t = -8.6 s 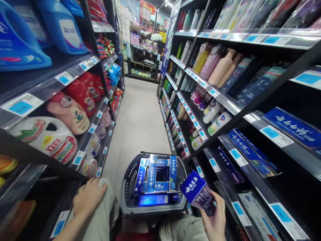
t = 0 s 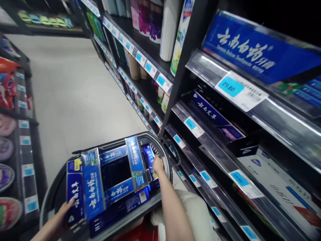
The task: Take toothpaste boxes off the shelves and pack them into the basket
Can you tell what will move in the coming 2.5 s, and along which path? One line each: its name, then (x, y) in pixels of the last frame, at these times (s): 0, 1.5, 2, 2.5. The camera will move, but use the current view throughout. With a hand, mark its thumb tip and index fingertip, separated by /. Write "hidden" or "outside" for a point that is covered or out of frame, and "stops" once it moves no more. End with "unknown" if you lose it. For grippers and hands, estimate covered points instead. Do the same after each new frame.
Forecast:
dark blue toothpaste box with yellow label: (75, 191) (74, 191) (76, 190) (81, 188)
left hand: (76, 197)/(78, 191) (76, 196)/(86, 194) (73, 193)/(89, 191) (74, 191)/(91, 189)
right hand: (155, 159)/(153, 157) (149, 164)/(152, 161) (148, 164)/(151, 164) (167, 179)/(164, 175)

